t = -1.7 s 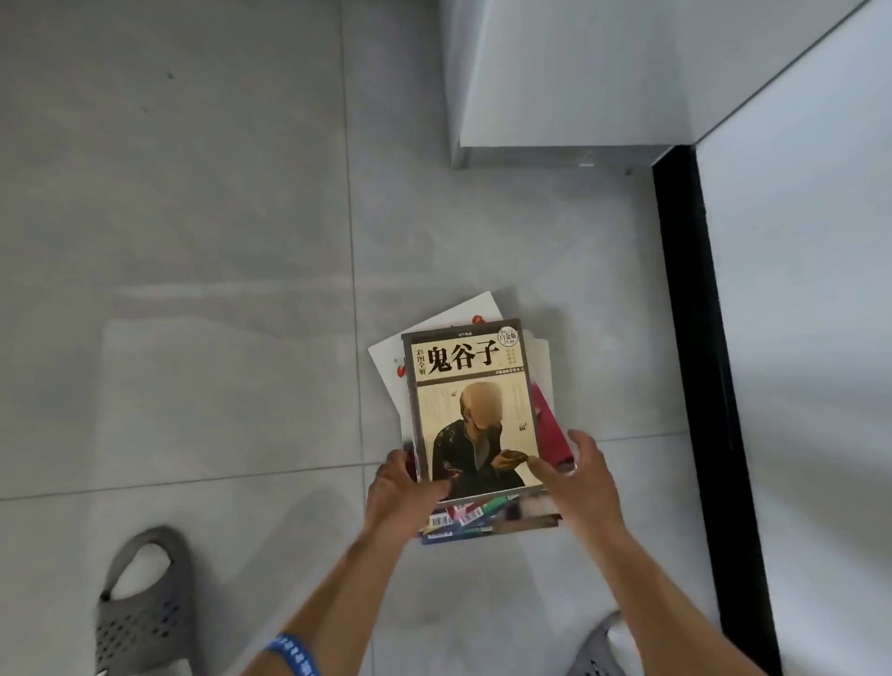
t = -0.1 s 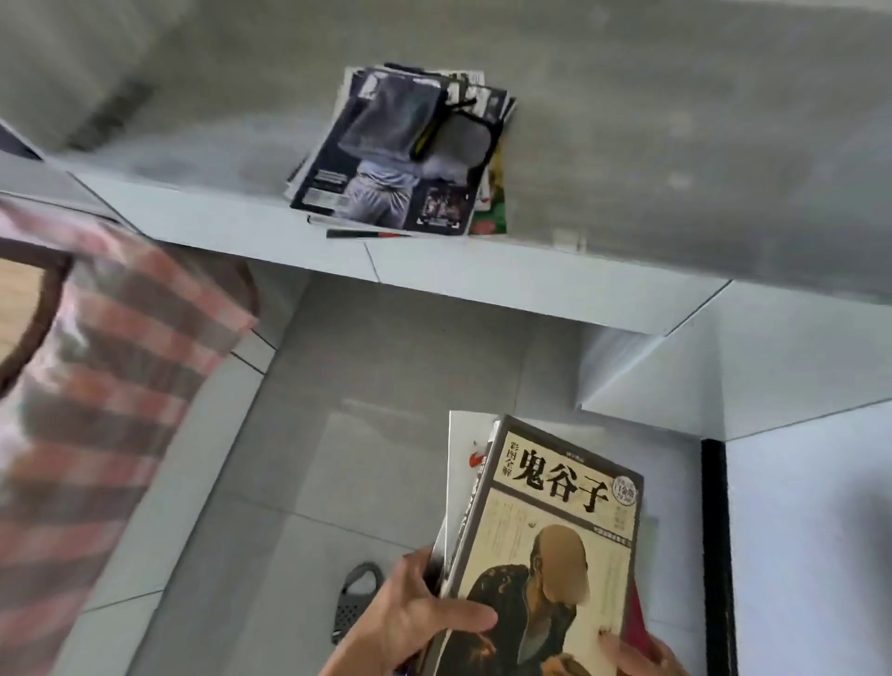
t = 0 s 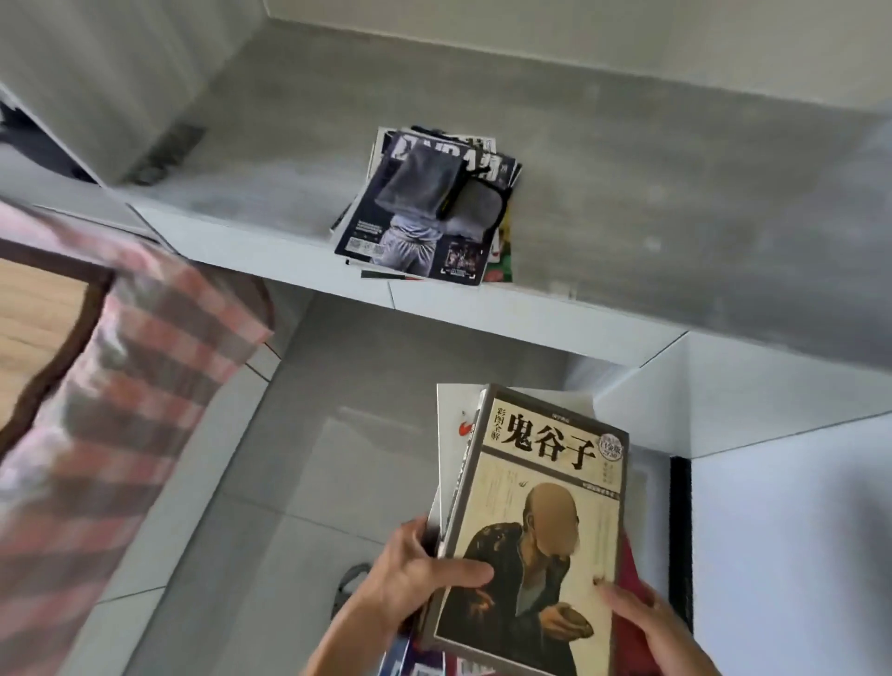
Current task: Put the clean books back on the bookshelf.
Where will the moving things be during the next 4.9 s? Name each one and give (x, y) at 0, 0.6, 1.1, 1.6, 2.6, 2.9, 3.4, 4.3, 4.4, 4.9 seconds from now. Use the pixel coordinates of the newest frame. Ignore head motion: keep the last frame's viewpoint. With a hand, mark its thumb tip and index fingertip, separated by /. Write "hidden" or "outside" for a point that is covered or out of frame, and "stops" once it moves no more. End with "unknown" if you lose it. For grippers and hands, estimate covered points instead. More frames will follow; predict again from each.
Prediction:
thick beige Guiguzi book: (535, 537) (641, 258) (777, 124) (676, 203) (645, 181) stops
bundle of white and pink magazines: (454, 453) (519, 131) (669, 64) (610, 164) (562, 139) stops
bundle of dark blue NBA magazines: (422, 223) (422, 223) (422, 223) (422, 223) (422, 223) (422, 223) (465, 222) (495, 235) (492, 238) (489, 227)
folded dark grey cloth: (439, 190) (439, 190) (439, 190) (439, 190) (378, 81) (300, 57) stops
left hand: (492, 596)/(474, 554) (556, 300)/(547, 295) (726, 160)/(686, 178) (661, 216)/(618, 226) (378, 117)/(366, 111) (363, 183)/(344, 188) (419, 215)/(398, 202) (425, 224)/(416, 216) (425, 223)/(411, 222) (439, 183)/(410, 163)
right hand: (613, 640)/(567, 583) (740, 332)/(712, 336) (854, 138)/(823, 175) (718, 229)/(713, 261) (487, 226)/(491, 206) (483, 217)/(499, 205) (513, 235)/(515, 240) (522, 225)/(544, 226) (523, 229)/(545, 230) (529, 228)/(543, 226)

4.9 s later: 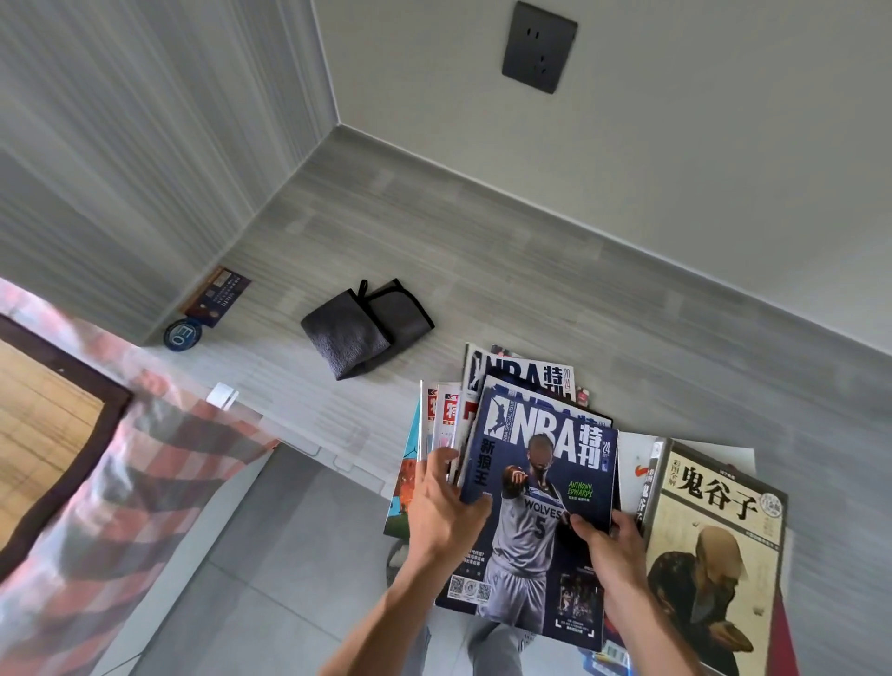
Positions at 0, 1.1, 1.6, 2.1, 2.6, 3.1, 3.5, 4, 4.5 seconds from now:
bundle of dark blue NBA magazines: (531, 509) (556, 420) (570, 463) hidden hidden hidden hidden hidden hidden
left hand: (488, 494)/(460, 453) (502, 444)/(466, 385) (536, 439)/(521, 398) unknown
right hand: (574, 518)/(589, 509) (588, 462)/(606, 423) (588, 466)/(600, 441) unknown

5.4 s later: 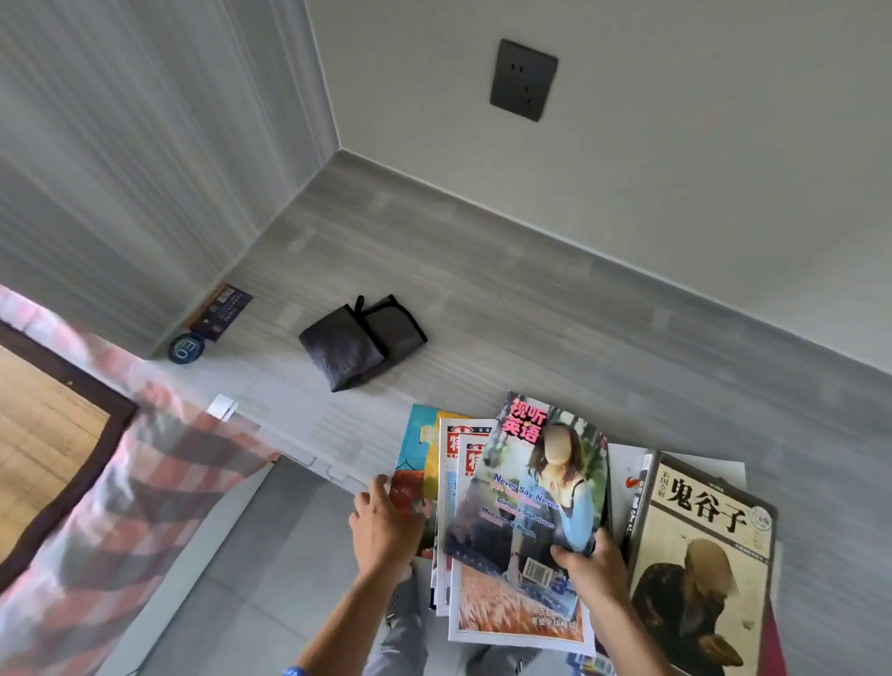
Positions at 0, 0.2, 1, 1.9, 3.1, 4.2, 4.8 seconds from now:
bundle of magazines with woman on the cover: (524, 513) (524, 519) (573, 479) (527, 460) (529, 517) hidden hidden
yellow and teal children's picture book: (417, 467) (423, 477) (473, 517) (518, 509) (673, 577) hidden hidden
left hand: (423, 510)/(401, 487) (429, 511)/(429, 512) (416, 532)/(416, 515) (477, 497)/(473, 458) (508, 571)/(494, 569) unknown
right hand: (553, 554)/(576, 542) (545, 564)/(565, 541) (574, 507)/(544, 519) (555, 507)/(555, 484) (766, 556)/(751, 560) unknown

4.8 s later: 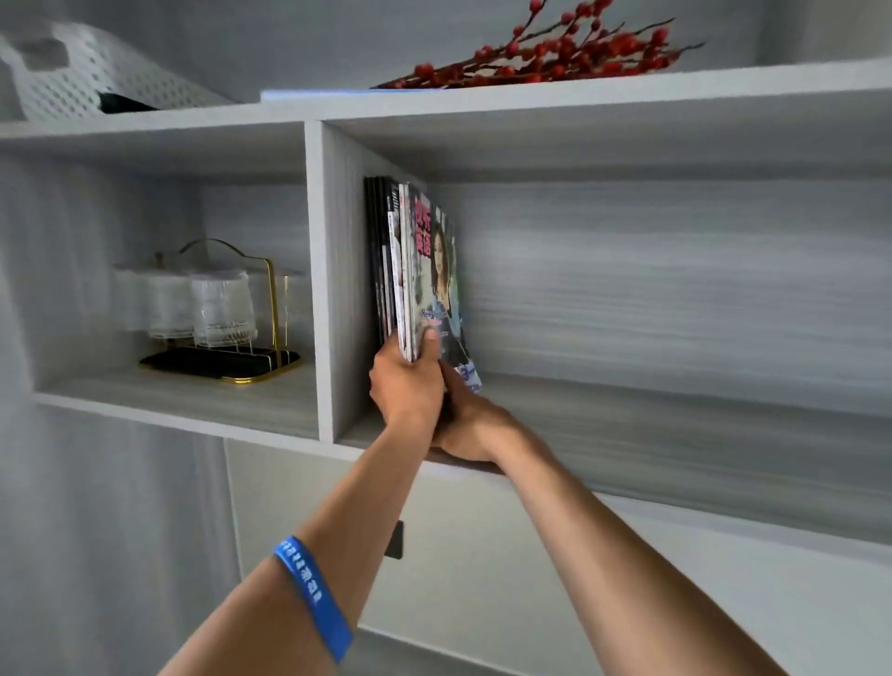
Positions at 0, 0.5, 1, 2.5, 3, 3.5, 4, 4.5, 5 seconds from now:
left hand: (430, 329)/(422, 330) (431, 362)/(408, 377) (419, 371)/(401, 381) outside outside outside outside outside outside
right hand: (391, 432)/(415, 356) (391, 396)/(425, 344) (416, 403)/(427, 361) outside outside outside outside outside outside

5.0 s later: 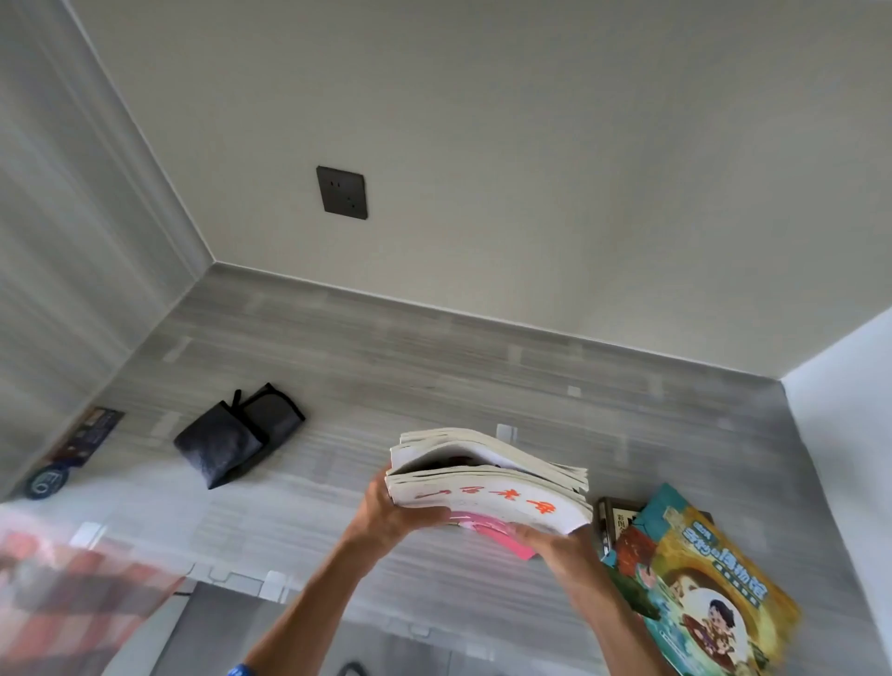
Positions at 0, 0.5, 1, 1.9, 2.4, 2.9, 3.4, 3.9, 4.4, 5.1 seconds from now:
thick beige Guiguzi book: (617, 520) (617, 520) (617, 520) (617, 520) (617, 520) (617, 520) (617, 520) (617, 520) (635, 551) (635, 538)
bundle of white and pink magazines: (488, 495) (482, 504) outside outside outside outside outside stops
yellow and teal children's picture book: (701, 588) (701, 588) (701, 588) (701, 588) (701, 588) (701, 588) (701, 588) (712, 604) (723, 635) (737, 601)
right hand: (508, 529)/(514, 515) (500, 550)/(508, 510) outside outside outside outside (630, 587)/(639, 546) (746, 663)/(779, 661) (758, 662)/(755, 654) (764, 638)/(762, 621)

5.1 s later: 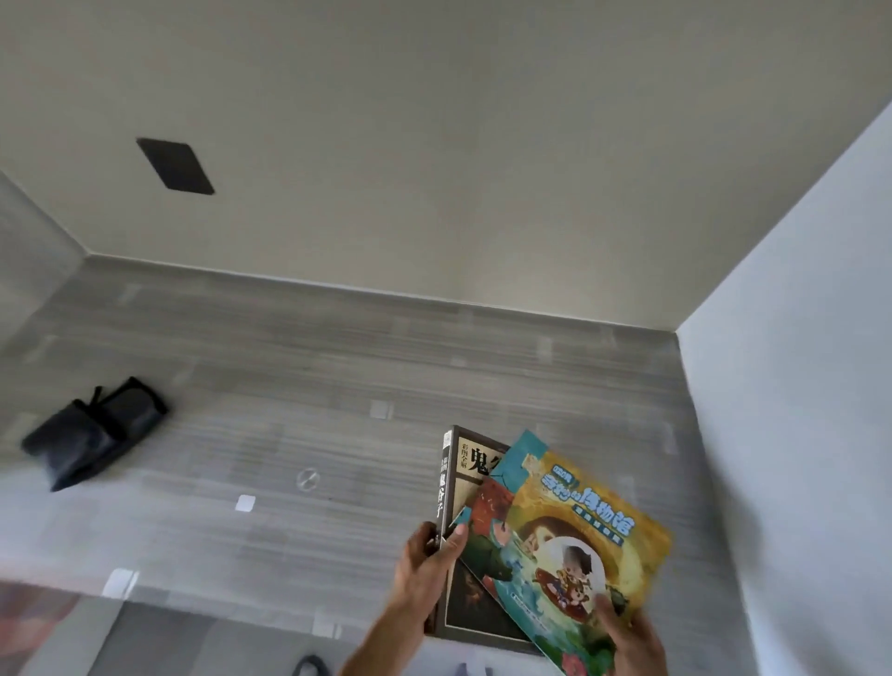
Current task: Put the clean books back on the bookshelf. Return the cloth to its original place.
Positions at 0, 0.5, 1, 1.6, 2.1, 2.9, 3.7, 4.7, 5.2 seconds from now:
thick beige Guiguzi book: (471, 502) (228, 297) hidden hidden hidden hidden hidden hidden hidden
yellow and teal children's picture book: (564, 555) (523, 345) hidden outside outside hidden outside hidden hidden
folded dark grey cloth: (95, 433) (95, 433) (95, 433) (95, 433) (95, 433) (95, 433) (95, 433) (95, 433) (106, 461)

